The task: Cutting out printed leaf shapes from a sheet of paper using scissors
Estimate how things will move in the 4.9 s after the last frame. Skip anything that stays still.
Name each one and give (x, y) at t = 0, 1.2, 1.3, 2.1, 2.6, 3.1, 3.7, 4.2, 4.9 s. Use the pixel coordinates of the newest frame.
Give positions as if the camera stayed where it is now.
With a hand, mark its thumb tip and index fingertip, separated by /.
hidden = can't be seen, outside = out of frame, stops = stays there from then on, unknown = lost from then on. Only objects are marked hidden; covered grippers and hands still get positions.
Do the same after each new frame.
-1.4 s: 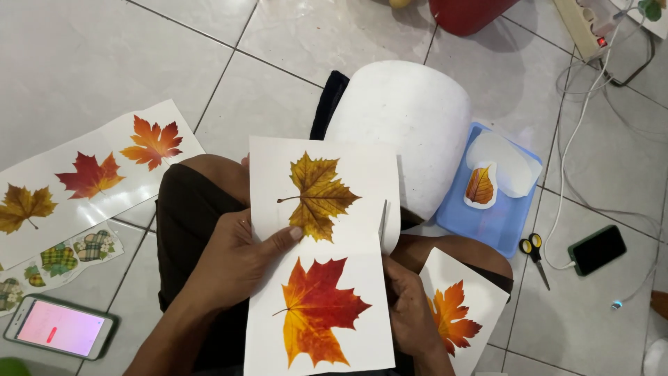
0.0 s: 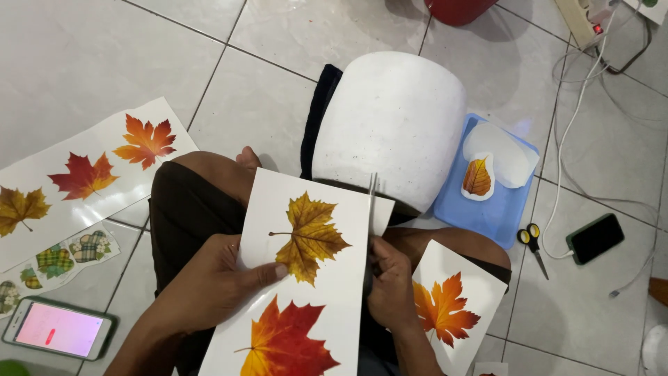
scissors with black and green handles: (371, 232) (466, 233) (505, 199) outside outside outside (488, 165) (488, 308) (520, 307)
sheet printed with a yellow and a red leaf: (296, 284) hidden hidden hidden hidden hidden hidden (222, 220) (222, 220)
paper printed with one orange maple leaf: (447, 308) hidden hidden hidden hidden hidden hidden (446, 294) (429, 262)
long white paper strip: (382, 215) (420, 167) (474, 60) outside outside outside hidden hidden hidden
left hand: (288, 268)/(301, 262) (393, 130)/(386, 129) (437, 20)/(432, 23) outside outside outside outside (454, 272)/(482, 261) (415, 263)/(415, 253)
right hand: (350, 259)/(346, 250) (444, 236)/(446, 235) (479, 207)/(475, 201) outside/(477, 3) outside outside unknown

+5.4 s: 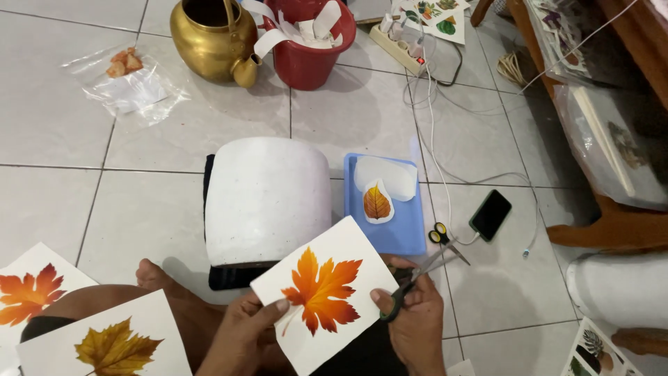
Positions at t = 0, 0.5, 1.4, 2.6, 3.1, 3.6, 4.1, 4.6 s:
scissors with black and green handles: (411, 278) (389, 250) (333, 289) (323, 299) (326, 301) (315, 306) (321, 297) (330, 299)
paper printed with one orange maple leaf: (322, 292) (301, 292) (262, 248) (247, 253) (255, 254) (248, 256) (248, 259) (261, 261)
left hand: (294, 308)/(300, 293) (292, 313)/(296, 304) (277, 272)/(273, 261) (267, 275)/(261, 262) (274, 278)/(270, 265) (264, 282)/(259, 260) (273, 284)/(266, 274) (279, 287)/(271, 277)
right hand: (370, 292)/(392, 264) (357, 271)/(373, 242) (322, 328)/(312, 304) (316, 337)/(305, 311) (304, 334)/(312, 306) (296, 347)/(302, 321) (313, 338)/(304, 315) (315, 332)/(313, 325)

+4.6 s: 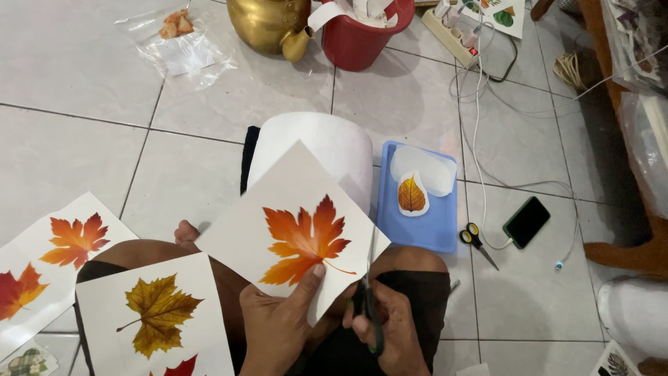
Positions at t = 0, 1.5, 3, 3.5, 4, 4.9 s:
scissors with black and green handles: (367, 284) (374, 284) (368, 292) (369, 301) (374, 311) (380, 321)
paper printed with one orange maple leaf: (303, 236) (310, 255) (311, 273) (307, 284) (308, 297) (321, 298)
left hand: (319, 265)/(310, 254) (317, 289)/(317, 261) (303, 279)/(308, 278) (298, 288)/(292, 297) (299, 300)/(301, 304) (315, 304)/(323, 297)
right hand: (353, 314)/(346, 307) (364, 315)/(373, 246) (367, 330)/(360, 261) (380, 343)/(355, 267) (394, 356)/(355, 279) (368, 334)/(358, 268)

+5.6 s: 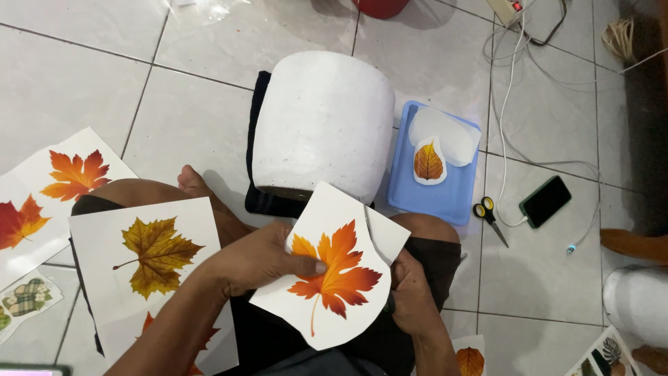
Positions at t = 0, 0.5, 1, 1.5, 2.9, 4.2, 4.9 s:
scissors with black and green handles: (391, 292) (383, 275) (383, 250) (362, 290) (378, 256) (375, 277) (385, 284)
paper printed with one orange maple leaf: (334, 268) (335, 236) (329, 234) (307, 215) (311, 218) (309, 234) (319, 246)
left hand: (326, 271)/(331, 264) (321, 265)/(319, 253) (319, 257)/(314, 268) (297, 237)/(295, 240) (279, 229)/(271, 226) (298, 243)/(292, 210) (312, 256)/(309, 234)
right hand: (356, 285)/(366, 239) (365, 274)/(376, 233) (404, 276)/(379, 268) (356, 331)/(383, 251) (360, 289)/(363, 275) (386, 325)/(363, 303) (393, 319)/(368, 303)

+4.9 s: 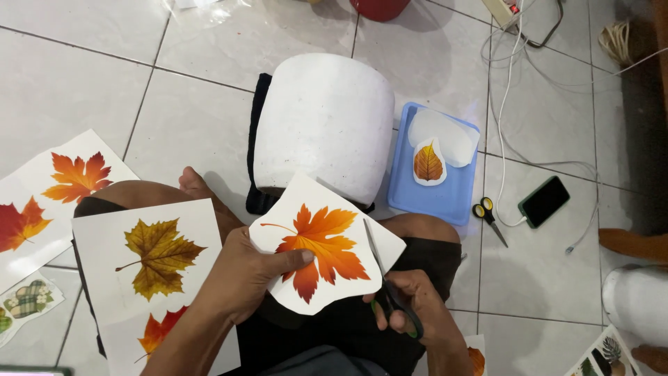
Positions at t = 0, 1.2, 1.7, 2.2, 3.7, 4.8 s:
scissors with black and green handles: (385, 284) (387, 281) (394, 289) (413, 249) (380, 274) (382, 275)
paper printed with one orange maple leaf: (319, 247) (336, 258) (349, 267) (341, 288) (327, 255) (325, 273)
curved white paper offcut: hidden (399, 244) (425, 253) (409, 239) stops
left hand: (312, 257)/(309, 235) (330, 266)/(328, 248) (343, 273)/(343, 252) (322, 269)/(331, 274) (319, 251)/(316, 249) (319, 267)/(310, 266)
right hand: (393, 319)/(368, 303) (370, 296)/(367, 293) (377, 320)/(383, 316) (383, 280)/(385, 259) (368, 312)/(380, 308) (383, 319)/(386, 311)

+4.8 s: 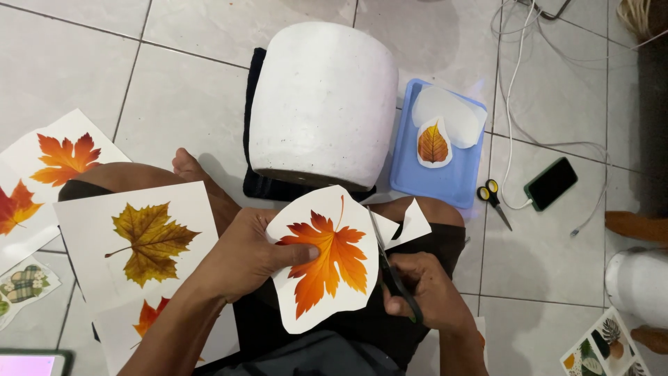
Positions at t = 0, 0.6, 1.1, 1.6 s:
scissors with black and green handles: (384, 261) (386, 267) (391, 280) (407, 320)
paper printed with one orange maple leaf: (325, 259) (323, 270) (335, 283) (365, 310)
left hand: (318, 252)/(309, 252) (318, 263)/(321, 256) (330, 281)/(336, 263) (360, 306)/(364, 292)
right hand: (384, 306)/(387, 297) (372, 303)/(371, 285) (374, 306)/(372, 296) (390, 343)/(396, 343)

